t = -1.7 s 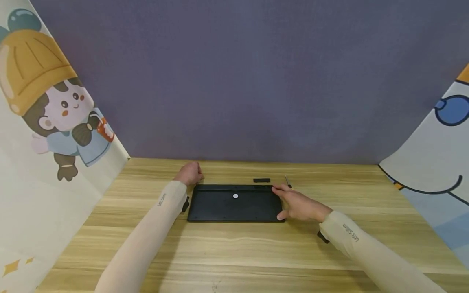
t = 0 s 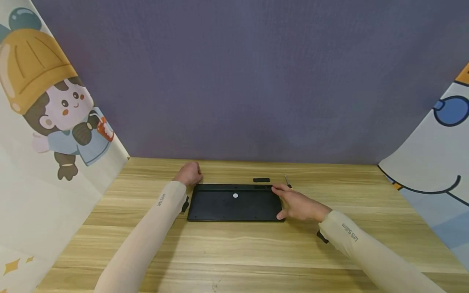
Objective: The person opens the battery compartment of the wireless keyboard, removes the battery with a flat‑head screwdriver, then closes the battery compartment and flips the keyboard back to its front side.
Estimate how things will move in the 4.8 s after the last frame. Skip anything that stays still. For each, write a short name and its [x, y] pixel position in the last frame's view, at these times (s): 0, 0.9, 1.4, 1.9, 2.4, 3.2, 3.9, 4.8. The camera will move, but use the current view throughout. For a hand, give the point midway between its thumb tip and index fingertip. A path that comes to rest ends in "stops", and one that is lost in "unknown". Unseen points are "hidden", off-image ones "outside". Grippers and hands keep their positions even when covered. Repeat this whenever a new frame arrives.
left hand: [200, 178] [199, 178] [198, 182] [200, 202] stops
right hand: [276, 203] [276, 203] [276, 203] [277, 205] [276, 204] [264, 182] [267, 185] [271, 186]

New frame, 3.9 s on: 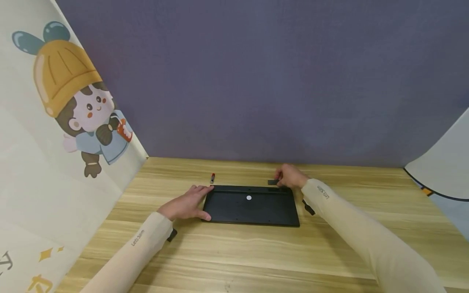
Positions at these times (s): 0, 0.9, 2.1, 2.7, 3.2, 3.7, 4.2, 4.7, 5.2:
black wireless keyboard: [251, 205] [251, 205] [251, 205] [251, 205] [251, 205] [251, 205] [249, 200] [248, 195] [245, 187]
right hand: [279, 184] [282, 185] [278, 205] [276, 206] [272, 203] [254, 202] [250, 202] [252, 198] [251, 191]

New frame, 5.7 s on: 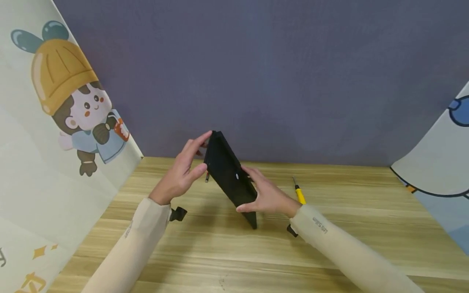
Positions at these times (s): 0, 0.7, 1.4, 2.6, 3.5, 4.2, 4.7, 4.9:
black wireless keyboard: [233, 181] [234, 176] [236, 175] [244, 176] [251, 177] [263, 180] [268, 182] [269, 183]
left hand: [210, 149] [225, 149] [229, 153] [242, 172] [249, 183] [254, 193] [252, 203] [250, 204]
right hand: [241, 187] [239, 189] [244, 180] [253, 159] [262, 150] [283, 146] [294, 149] [300, 153]

